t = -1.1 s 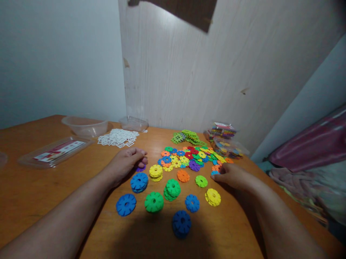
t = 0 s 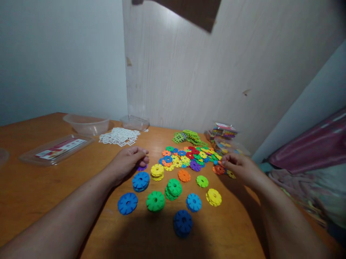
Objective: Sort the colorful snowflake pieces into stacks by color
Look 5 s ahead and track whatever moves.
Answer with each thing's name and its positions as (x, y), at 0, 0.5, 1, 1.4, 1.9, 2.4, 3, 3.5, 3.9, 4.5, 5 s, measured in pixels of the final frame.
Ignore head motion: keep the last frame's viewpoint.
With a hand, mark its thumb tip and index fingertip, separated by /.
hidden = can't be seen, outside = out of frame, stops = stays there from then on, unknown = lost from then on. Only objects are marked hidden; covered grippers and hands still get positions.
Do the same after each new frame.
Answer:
orange snowflake disc: (218, 170) (217, 169) (209, 162) (184, 175) (184, 175) (184, 175) (184, 175) (184, 175) hidden hidden hidden
orange snowflake disc: hidden hidden (217, 171) (217, 171) (217, 171) (214, 168) (209, 173) (204, 170) (184, 175) stops
right hand: (220, 164)/(223, 167) (218, 171)/(223, 171) (215, 160)/(217, 168) (191, 170)/(199, 177) (217, 166)/(225, 172) (214, 166)/(223, 173) (210, 174)/(216, 175) (206, 167)/(210, 169) (190, 171)/(191, 173) (186, 176)/(188, 176) (186, 180)/(188, 173)

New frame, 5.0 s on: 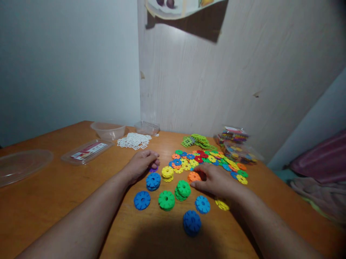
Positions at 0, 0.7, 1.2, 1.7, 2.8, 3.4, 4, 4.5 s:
yellow snowflake disc: (242, 179) (240, 176) (240, 176) (240, 177) (221, 199) stops
yellow snowflake disc: hidden hidden hidden hidden hidden (227, 162) (231, 167) (226, 190)
right hand: (195, 182)/(197, 176) (237, 179)/(246, 183) (235, 176)/(243, 180) (241, 182)/(243, 179) (238, 163)/(236, 164) (230, 167)/(233, 171) (234, 165)/(236, 171) (227, 183)/(229, 188)

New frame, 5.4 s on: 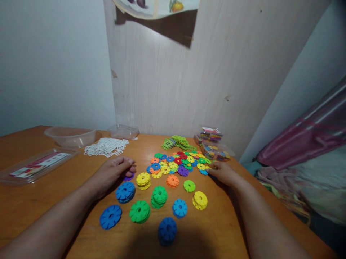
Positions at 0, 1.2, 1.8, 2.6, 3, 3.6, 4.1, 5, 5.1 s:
yellow snowflake disc: (207, 168) (198, 184) (202, 185) (201, 198) (201, 198) hidden hidden hidden hidden
yellow snowflake disc: hidden hidden hidden (201, 169) (201, 176) (203, 193) (201, 199) stops
orange snowflake disc: hidden hidden hidden hidden hidden hidden (210, 174) (184, 176) (181, 176)
right hand: (207, 171)/(211, 173) (203, 178)/(205, 177) (203, 180)/(205, 183) (200, 171)/(206, 174) (206, 164)/(209, 171) (202, 186)/(209, 189) (215, 163)/(220, 167) unknown

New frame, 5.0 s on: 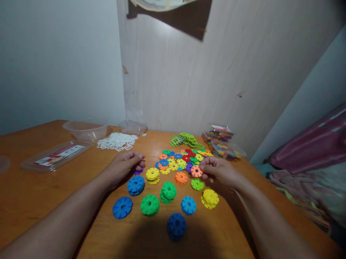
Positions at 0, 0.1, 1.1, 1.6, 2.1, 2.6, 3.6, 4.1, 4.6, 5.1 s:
orange snowflake disc: (193, 173) (190, 173) (181, 177) stops
green snowflake disc: hidden hidden hidden hidden (186, 193) (183, 177) (152, 204) stops

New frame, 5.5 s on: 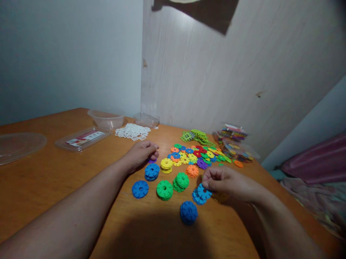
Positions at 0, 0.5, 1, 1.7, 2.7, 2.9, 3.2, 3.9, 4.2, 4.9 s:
blue snowflake disc: (231, 177) (231, 177) (230, 176) (229, 173) (200, 195) stops
green snowflake disc: hidden (223, 167) (223, 167) (223, 167) (223, 167) (221, 166) (221, 167) (196, 178) (166, 214) (167, 211)
right hand: (204, 185)/(207, 188) (225, 165)/(230, 167) (229, 178)/(235, 177) (227, 169)/(233, 169) (226, 163)/(230, 165) (220, 167)/(228, 170) (220, 169)/(228, 169) (202, 179)/(203, 182) (176, 220)/(176, 227) (224, 172)/(217, 167)

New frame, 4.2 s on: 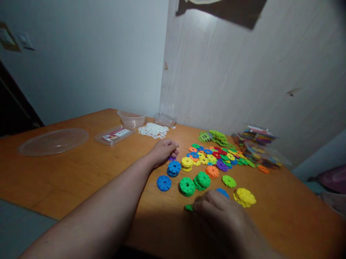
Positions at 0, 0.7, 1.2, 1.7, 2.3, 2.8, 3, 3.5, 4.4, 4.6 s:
purple snowflake disc: (222, 165) (222, 165) (222, 165) (222, 165) (222, 165) (223, 161) (228, 161) (245, 168) (230, 171) (230, 171)
green snowflake disc: hidden hidden hidden hidden hidden hidden hidden (229, 162) (230, 161) (236, 172)
right hand: (200, 214)/(199, 221) (250, 174)/(241, 169) (232, 157)/(229, 150) (223, 154)/(218, 152) (229, 156)/(224, 154) (222, 167)/(225, 164) (228, 160)/(231, 166) (243, 163)/(247, 168) (233, 163)/(238, 165) (237, 167)/(240, 170)

